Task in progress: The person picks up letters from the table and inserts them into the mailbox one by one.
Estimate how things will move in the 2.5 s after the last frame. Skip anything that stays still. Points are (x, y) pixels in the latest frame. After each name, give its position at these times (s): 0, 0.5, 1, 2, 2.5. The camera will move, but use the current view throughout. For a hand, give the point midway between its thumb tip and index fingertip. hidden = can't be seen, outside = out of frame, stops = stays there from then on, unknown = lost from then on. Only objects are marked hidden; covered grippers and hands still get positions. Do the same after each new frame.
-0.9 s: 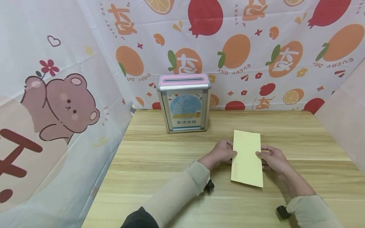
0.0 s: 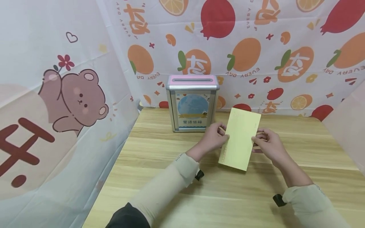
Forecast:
yellow envelope: (240, 139) (236, 109) (221, 62) (196, 52) hidden
left hand: (219, 134) (211, 107) (189, 68) (169, 56) (174, 61)
right hand: (244, 135) (240, 108) (228, 66) (200, 55) (208, 50)

